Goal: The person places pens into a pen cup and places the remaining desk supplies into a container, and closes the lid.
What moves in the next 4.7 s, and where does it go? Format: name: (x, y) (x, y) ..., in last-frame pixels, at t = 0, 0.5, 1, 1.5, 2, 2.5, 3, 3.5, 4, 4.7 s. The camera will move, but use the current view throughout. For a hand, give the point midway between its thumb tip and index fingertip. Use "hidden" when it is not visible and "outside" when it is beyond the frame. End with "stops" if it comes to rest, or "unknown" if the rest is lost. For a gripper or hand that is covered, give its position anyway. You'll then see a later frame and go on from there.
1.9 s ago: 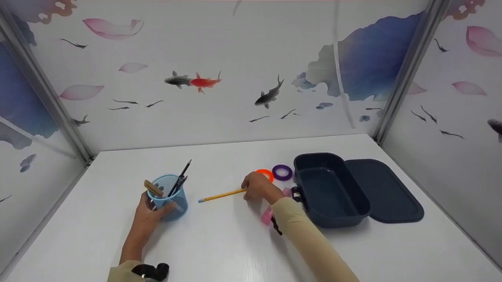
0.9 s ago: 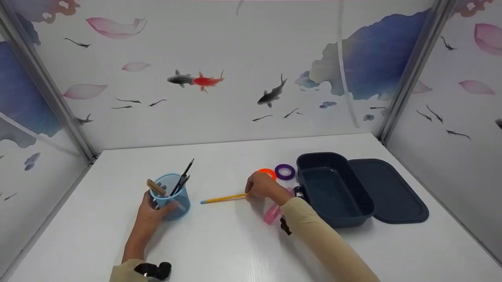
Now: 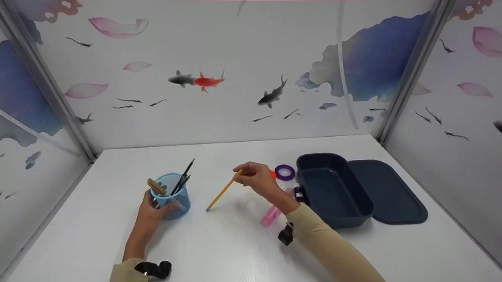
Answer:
yellow pencil: (224, 190) (215, 184) (195, 173) (185, 179) (181, 185) (178, 189) stops
right hand: (238, 175) (225, 166) (210, 157) (202, 163) (192, 173) (189, 182) (188, 187) (206, 183) (242, 180) (317, 154)

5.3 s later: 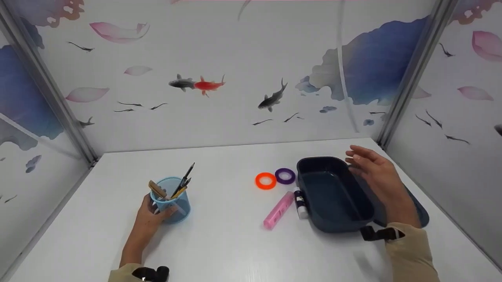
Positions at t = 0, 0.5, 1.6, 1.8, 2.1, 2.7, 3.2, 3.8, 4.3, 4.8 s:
left hand: (170, 198) (173, 198) (155, 193) (146, 182) (142, 174) (182, 169) (221, 184) (251, 201) (264, 202) (273, 194)
right hand: (354, 152) (374, 169) (360, 185) stops

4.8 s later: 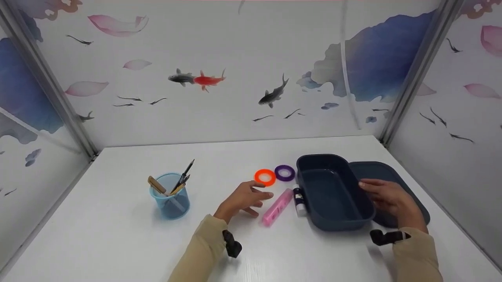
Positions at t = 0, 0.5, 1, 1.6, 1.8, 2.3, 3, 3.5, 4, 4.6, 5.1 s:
pink glue tube: (278, 207) (278, 207) (276, 207) (272, 208) (270, 207) (274, 196) (299, 187) (317, 185) (337, 190) (334, 193) (333, 197)
left hand: (272, 192) (282, 196) (282, 202) (278, 201) (277, 199) (279, 190) (304, 180) (318, 180) (337, 184) (334, 190) (332, 192)

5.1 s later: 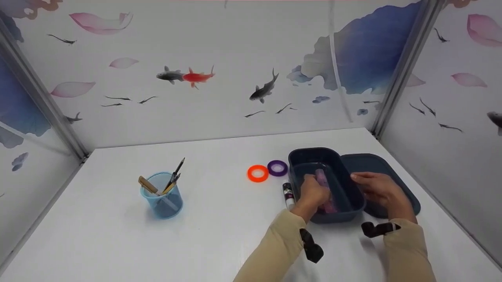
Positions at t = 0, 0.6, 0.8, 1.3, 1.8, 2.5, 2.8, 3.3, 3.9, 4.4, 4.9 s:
pink glue tube: (325, 190) (343, 193) stops
black and white glue stick: (289, 197) (289, 197) (289, 197) (289, 197) (289, 197) (289, 197) (287, 198) (282, 199) (281, 199) (281, 199) (280, 187)
left hand: (324, 185) (315, 174) (309, 172) (287, 176) (290, 179) (289, 182) (286, 185) (281, 186) (283, 187) (283, 188) (282, 176)

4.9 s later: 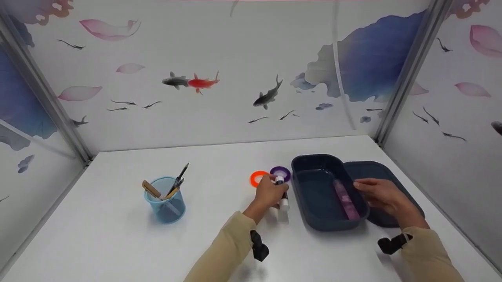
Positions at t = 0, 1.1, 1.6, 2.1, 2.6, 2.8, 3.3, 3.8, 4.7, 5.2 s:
black and white glue stick: (282, 193) (325, 195) (329, 202) (338, 205) stops
left hand: (285, 182) (325, 184) (323, 189) (319, 166) (299, 153) (291, 158) (270, 164) (262, 171) (263, 175) (263, 178)

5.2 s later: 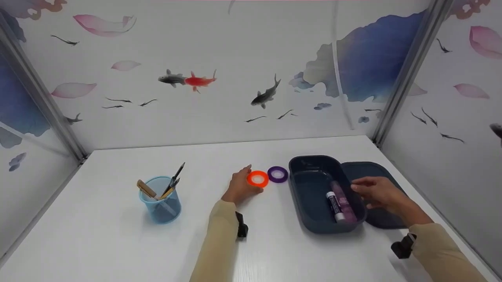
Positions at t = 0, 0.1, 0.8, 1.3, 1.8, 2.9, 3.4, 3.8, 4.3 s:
orange tape roll: (257, 179) (258, 179) (258, 184) (257, 180) (261, 176) (302, 184) (315, 197) (319, 205) (318, 214)
left hand: (260, 178) (261, 178) (262, 180) (263, 179) (267, 177) (307, 185) (321, 198) (323, 206) (319, 189)

